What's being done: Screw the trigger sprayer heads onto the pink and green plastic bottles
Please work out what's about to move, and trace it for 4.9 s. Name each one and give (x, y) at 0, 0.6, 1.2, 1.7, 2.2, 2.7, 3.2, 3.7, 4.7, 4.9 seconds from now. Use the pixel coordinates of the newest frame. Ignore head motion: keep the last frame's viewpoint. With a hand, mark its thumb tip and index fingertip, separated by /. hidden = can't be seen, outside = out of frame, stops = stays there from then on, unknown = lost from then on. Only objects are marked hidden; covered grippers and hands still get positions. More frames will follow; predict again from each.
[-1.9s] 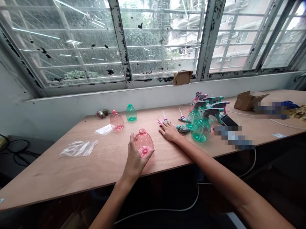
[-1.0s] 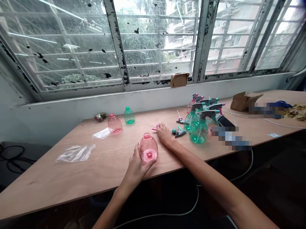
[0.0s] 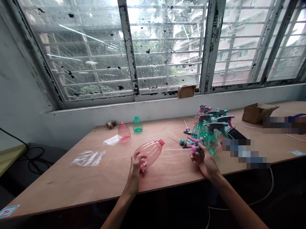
pink translucent plastic bottle: (150, 153) (157, 159) (162, 167) (163, 165) (164, 165) stops
pink and grey trigger sprayer head: (196, 146) (192, 151) (189, 156) (191, 157) stops
left hand: (138, 155)/(141, 152) (143, 156)/(148, 157) (161, 178)/(150, 151) (162, 177)/(152, 151) (162, 178)/(153, 152) (163, 179)/(153, 151) (163, 181)/(153, 151) (163, 180)/(150, 150) (162, 179)/(151, 150) (160, 172)/(153, 151)
right hand: (198, 144)/(194, 146) (191, 150)/(186, 149) (180, 161)/(180, 160) (181, 161)/(181, 160) stops

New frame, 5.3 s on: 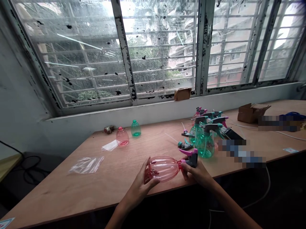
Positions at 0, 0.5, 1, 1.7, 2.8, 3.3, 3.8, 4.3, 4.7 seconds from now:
left hand: (159, 178)/(152, 157) (161, 182)/(151, 155) (160, 179)/(153, 158) (160, 181)/(152, 156) (160, 181)/(150, 154) (160, 183)/(150, 154) (161, 184)/(150, 155) (161, 184)/(150, 155) (159, 182)/(150, 155)

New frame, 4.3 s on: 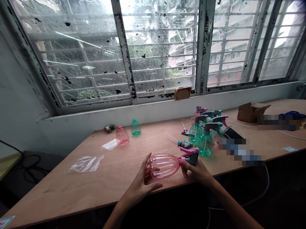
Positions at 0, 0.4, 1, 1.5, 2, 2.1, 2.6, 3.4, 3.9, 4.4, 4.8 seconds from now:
left hand: (160, 182)/(150, 154) (159, 180)/(150, 154) (158, 179)/(150, 155) (157, 176)/(148, 153) (157, 176)/(150, 154) (157, 176)/(152, 156) (157, 175)/(151, 155) (161, 184)/(151, 154) (157, 178)/(151, 156) (159, 182)/(151, 154) (161, 186)/(153, 157)

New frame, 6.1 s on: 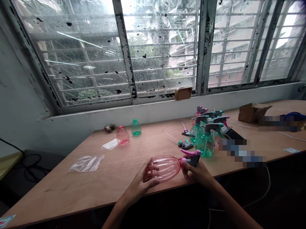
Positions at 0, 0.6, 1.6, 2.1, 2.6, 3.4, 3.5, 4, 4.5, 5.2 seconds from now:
left hand: (158, 180)/(153, 157) (159, 181)/(153, 156) (161, 183)/(153, 155) (162, 184)/(154, 157) (162, 185)/(154, 158) (158, 178)/(152, 156) (160, 181)/(155, 158) (160, 181)/(154, 158) (160, 183)/(154, 158) (160, 186)/(154, 156)
right hand: (181, 161)/(183, 167) (181, 161)/(183, 164) (182, 160)/(182, 164) (182, 160)/(183, 165) (182, 159)/(185, 168) (182, 159)/(183, 164) (182, 159)/(183, 164) (182, 159)/(182, 161) stops

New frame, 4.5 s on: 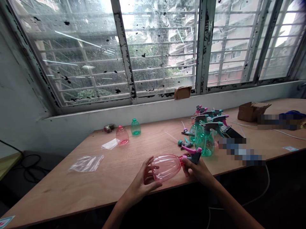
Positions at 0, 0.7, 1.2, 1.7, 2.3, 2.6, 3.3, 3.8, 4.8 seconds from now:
left hand: (160, 183)/(154, 157) (160, 186)/(153, 156) (159, 180)/(152, 154) (160, 182)/(154, 157) (160, 183)/(153, 156) (158, 179)/(150, 154) (161, 187)/(153, 155) (162, 188)/(154, 156) (156, 176)/(151, 156)

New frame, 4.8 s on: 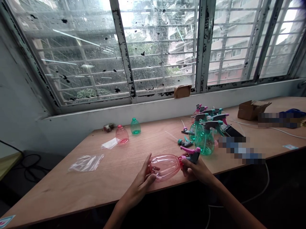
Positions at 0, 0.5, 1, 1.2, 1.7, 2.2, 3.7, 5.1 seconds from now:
pink translucent plastic bottle: (165, 167) (165, 164) (165, 165) (164, 166) (166, 169) (166, 168) (163, 168) (181, 178)
left hand: (155, 175)/(150, 155) (158, 178)/(149, 153) (160, 182)/(149, 153) (159, 180)/(150, 153) (162, 187)/(151, 153) (160, 182)/(151, 153) (149, 171)/(149, 154) (185, 197)/(171, 165)
right hand: (182, 158)/(182, 159) (182, 158)/(182, 160) (181, 158)/(182, 160) (181, 159)/(182, 161) (181, 159)/(183, 163) (181, 159)/(182, 164) (179, 165)/(179, 168) unknown

